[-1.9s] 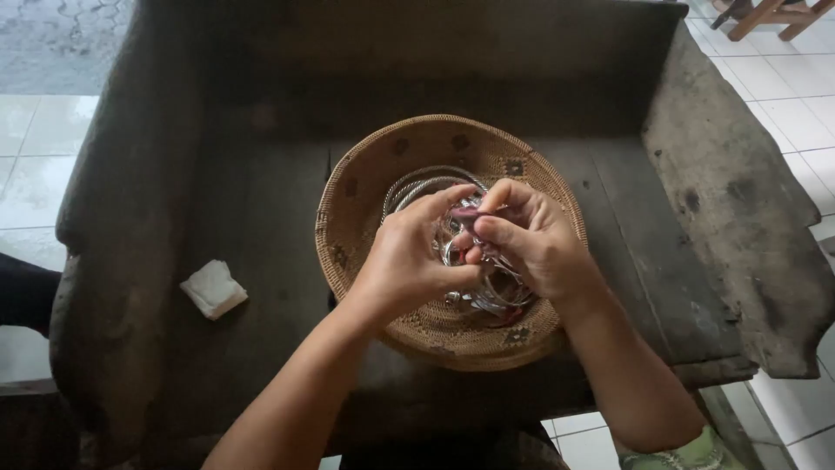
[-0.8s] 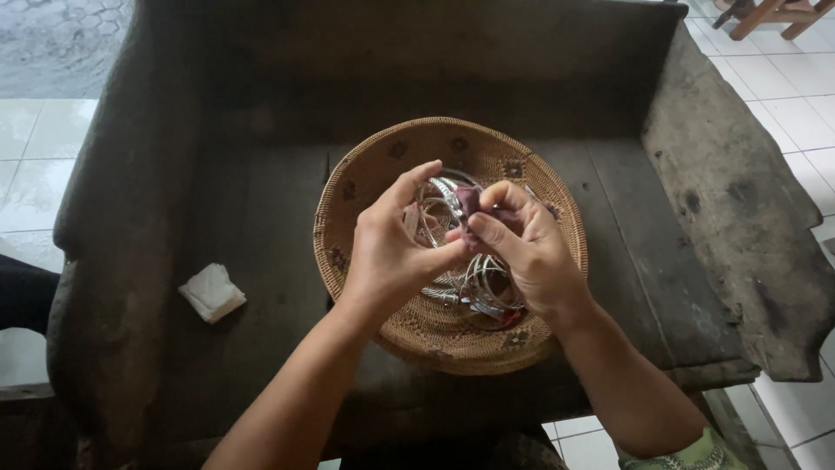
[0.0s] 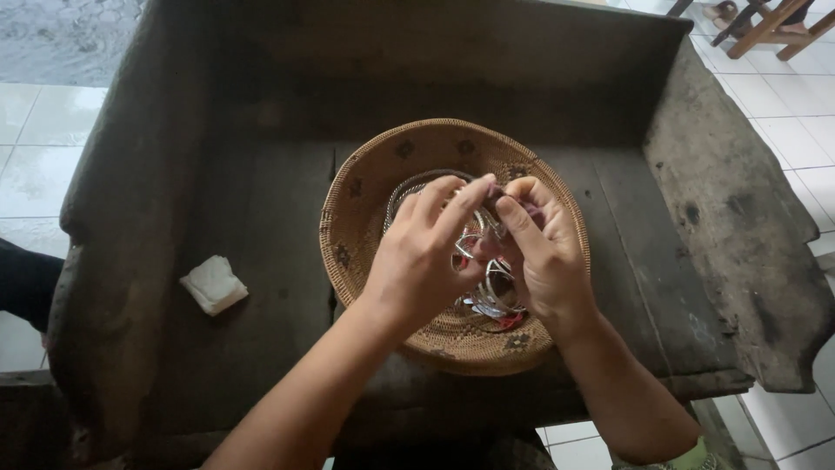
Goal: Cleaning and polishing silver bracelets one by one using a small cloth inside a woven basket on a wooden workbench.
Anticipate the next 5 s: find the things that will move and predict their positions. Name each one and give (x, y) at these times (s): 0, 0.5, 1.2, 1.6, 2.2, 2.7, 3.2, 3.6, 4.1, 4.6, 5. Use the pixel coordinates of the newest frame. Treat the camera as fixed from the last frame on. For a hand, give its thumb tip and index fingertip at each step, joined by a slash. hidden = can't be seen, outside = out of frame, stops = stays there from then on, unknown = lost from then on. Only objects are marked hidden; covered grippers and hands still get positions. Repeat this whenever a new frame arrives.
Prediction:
twisted silver bracelet: (475, 226) (446, 205) (464, 211) (480, 223) (487, 212) (461, 207) (470, 216) (446, 199) (455, 206) stops
small purple polishing cloth: (511, 205) (493, 216) (508, 214) (507, 205) (518, 204) (509, 216) (501, 201) (485, 210) (480, 201) stops
left hand: (477, 244)/(494, 174) (478, 240)/(444, 156) (473, 244)/(465, 156) (464, 242)/(492, 164) (460, 215)/(484, 159) (480, 241)/(459, 149) (486, 236)/(474, 161) (484, 234)/(445, 143) (485, 228)/(474, 161) (486, 227)/(467, 158) (484, 231)/(466, 158)
right hand: (502, 205)/(505, 207) (474, 218)/(482, 213) (489, 209)/(487, 206) (492, 200)/(491, 203) (501, 204)/(488, 212) (490, 218)/(483, 218) (493, 208)/(482, 198) (479, 217)/(469, 217) (488, 211)/(473, 217) (496, 206)/(484, 210) (489, 208)/(474, 192)

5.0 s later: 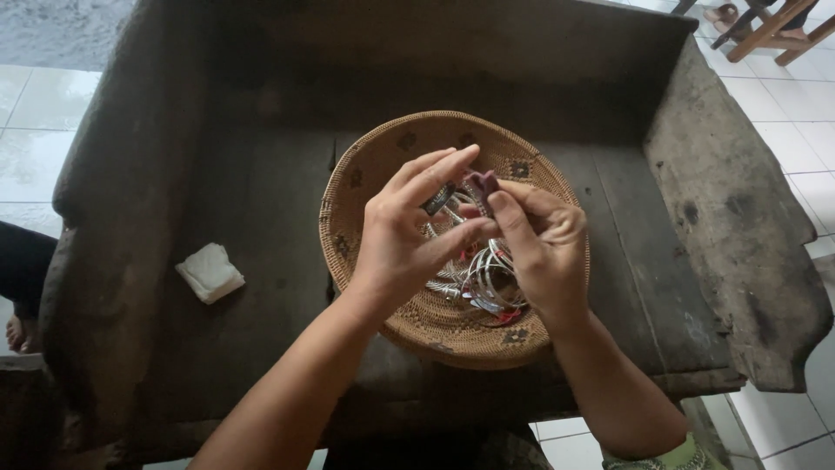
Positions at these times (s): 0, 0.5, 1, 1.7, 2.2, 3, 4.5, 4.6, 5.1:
twisted silver bracelet: (454, 204) (450, 201) (451, 196) (491, 212) (473, 214) (469, 208) (459, 219) (460, 219) (445, 210)
small purple polishing cloth: (484, 191) (495, 212) (505, 213) (538, 207) (533, 215) (527, 216) (466, 200) (459, 202) (448, 218)
left hand: (486, 225)/(470, 151) (465, 197)/(450, 152) (475, 191)/(449, 141) (514, 255)/(506, 153) (491, 225)/(481, 151) (476, 241)/(470, 147) (458, 203)/(468, 190) (461, 199)/(466, 190) (419, 166)/(442, 183)
right hand: (491, 202)/(476, 185) (480, 209)/(477, 196) (482, 210)/(482, 207) (512, 200)/(518, 205) (493, 207)/(496, 209) (495, 205)/(497, 201) (474, 205)/(476, 202) (472, 203)/(476, 201) (472, 213)/(471, 214)

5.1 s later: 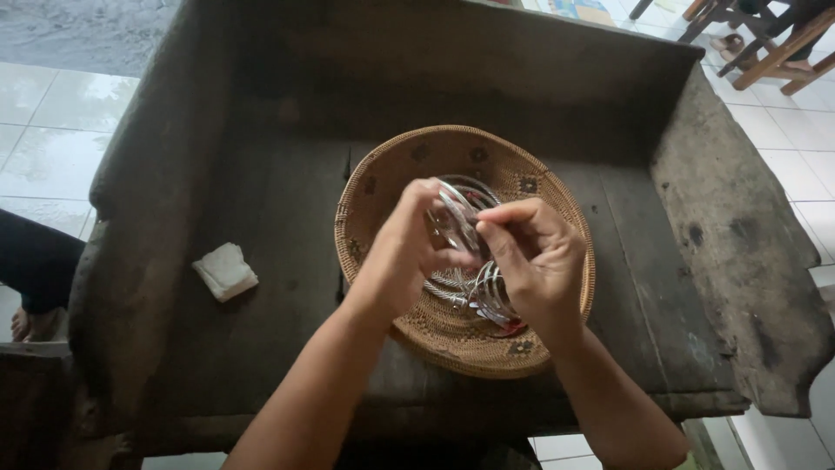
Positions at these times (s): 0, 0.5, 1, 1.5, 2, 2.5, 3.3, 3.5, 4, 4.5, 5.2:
twisted silver bracelet: (458, 219) (448, 215) (444, 209) (445, 210) (443, 216) (474, 210) (504, 224) (504, 225) (502, 227) (509, 227) (515, 229)
small purple polishing cloth: (462, 227) (459, 242) (456, 227) (448, 239) (444, 239) (524, 211) (512, 191) (514, 201) (495, 200) (497, 197) (499, 194)
left hand: (435, 177)/(456, 194) (423, 177)/(446, 170) (441, 181)/(445, 174) (422, 171)/(429, 175) (414, 172)/(442, 183) (456, 194)/(475, 207) (496, 243)/(503, 260) (499, 244)/(503, 263) (502, 250)/(497, 272) (507, 249)/(507, 274) (511, 247)/(515, 270)
right hand: (485, 223)/(484, 224) (480, 232)/(483, 232) (459, 237)/(472, 225) (452, 243)/(459, 245) (455, 249)/(462, 254) (498, 212)/(502, 201) (527, 194)/(516, 187) (519, 199)/(527, 192) (508, 208)/(520, 203) (503, 210)/(521, 211) (503, 206)/(530, 211)

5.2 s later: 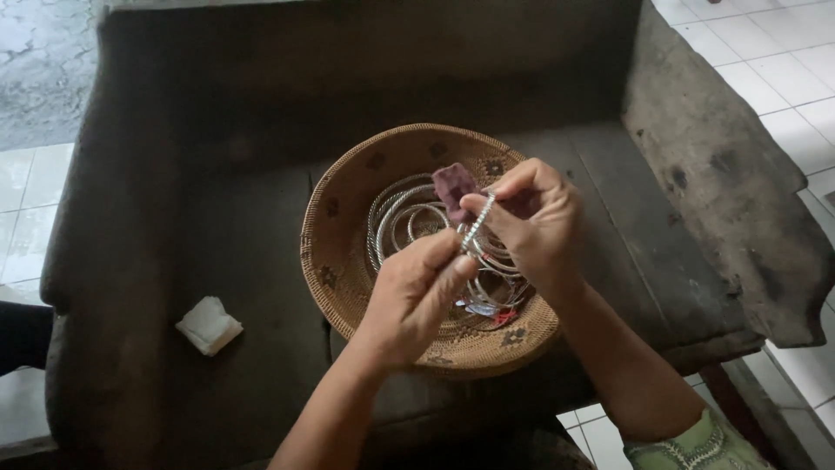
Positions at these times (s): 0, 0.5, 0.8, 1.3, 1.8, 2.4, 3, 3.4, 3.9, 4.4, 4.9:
twisted silver bracelet: (476, 226) (487, 227) (473, 227) (469, 225) (469, 224) (473, 216) (457, 223) (472, 235) (406, 193) (444, 209) (456, 233)
small purple polishing cloth: (457, 191) (450, 206) (462, 195) (457, 190) (464, 190) (450, 200) (453, 205) (448, 209) (456, 206) stops
left hand: (467, 251)/(482, 269) (473, 273)/(477, 280) (451, 246)/(463, 278) (460, 252)/(469, 275) (453, 257)/(466, 266) (459, 255)/(462, 270) (444, 232)/(463, 269) (441, 242)/(471, 245) (414, 216)/(434, 211) (447, 235)/(470, 258) (463, 256)/(479, 280)
right hand: (464, 202)/(491, 201) (464, 209)/(490, 209) (480, 214)/(492, 228) (466, 207)/(495, 210) (466, 203)/(490, 210) (450, 220)/(461, 217) (463, 211)/(479, 208) (464, 207)/(481, 209) (471, 200)/(491, 203) (447, 232)/(446, 214) (453, 225)/(449, 212)

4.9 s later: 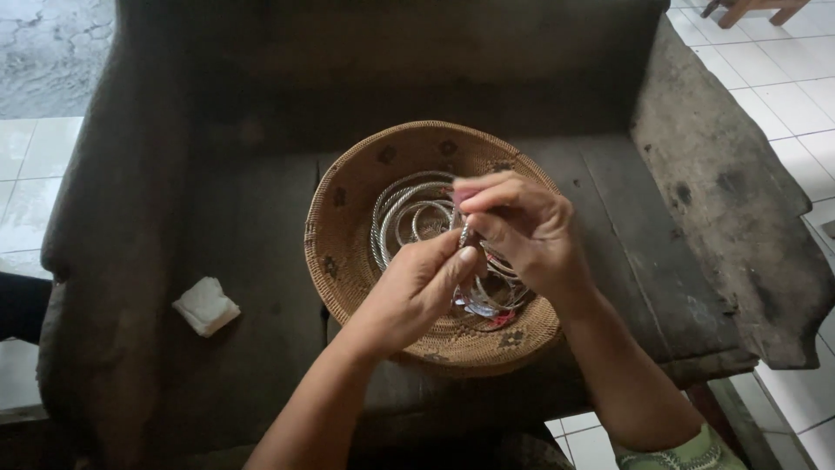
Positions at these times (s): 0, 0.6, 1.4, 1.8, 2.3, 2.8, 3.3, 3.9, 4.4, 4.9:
twisted silver bracelet: (466, 230) (492, 232) (492, 229) (494, 237) (486, 235) (478, 238) (480, 233) (481, 236) (487, 231) (489, 231)
small purple polishing cloth: (466, 198) (486, 218) (502, 227) hidden hidden hidden hidden hidden (491, 219) (494, 217)
left hand: (471, 253)/(484, 279) (479, 267)/(502, 262) (484, 264)/(497, 267) (489, 276)/(491, 262) (470, 249)/(498, 258) (467, 247)/(485, 268) (461, 241)/(487, 261) (467, 248)/(483, 268) (466, 249)/(486, 264) (464, 249)/(490, 265)
right hand: (464, 221)/(460, 209) (523, 186)/(481, 218) (525, 171)/(504, 225) (491, 218)/(486, 234) (491, 206)/(481, 234) (480, 218)/(482, 240) (498, 218)/(488, 237) (486, 202)/(478, 238) (513, 205)/(491, 229) (497, 196)/(498, 228)

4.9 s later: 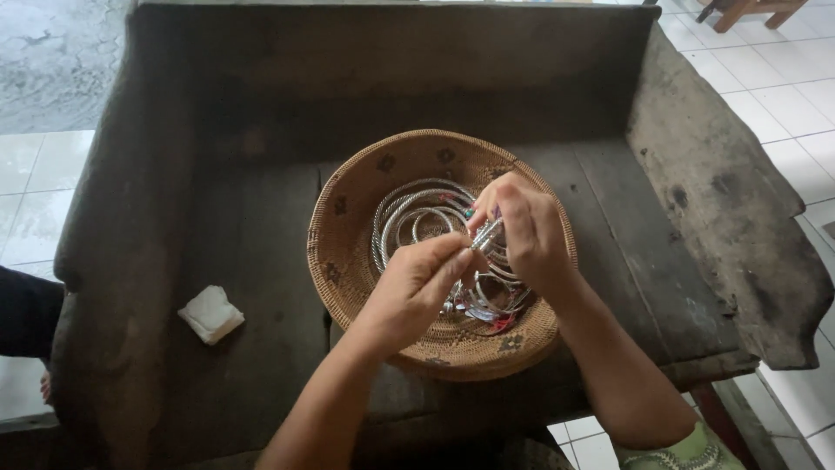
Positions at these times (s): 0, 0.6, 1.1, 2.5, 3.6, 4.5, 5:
twisted silver bracelet: (487, 235) (477, 237) (488, 229) (484, 229) (500, 248) (484, 220) (457, 228)
small purple polishing cloth: (492, 222) (493, 218) (494, 215) (494, 215) hidden (514, 213) hidden
left hand: (462, 253)/(489, 268) (470, 250)/(479, 262) (466, 246)/(482, 259) (467, 245)/(476, 260) (508, 274)/(475, 285) (452, 238)/(467, 260) (465, 250)/(472, 264)
right hand: (494, 201)/(496, 232) (485, 224)/(487, 245) (521, 195)/(501, 229) (507, 194)/(487, 231) (528, 209)/(496, 241) (514, 176)/(487, 242) (466, 220)/(464, 241)

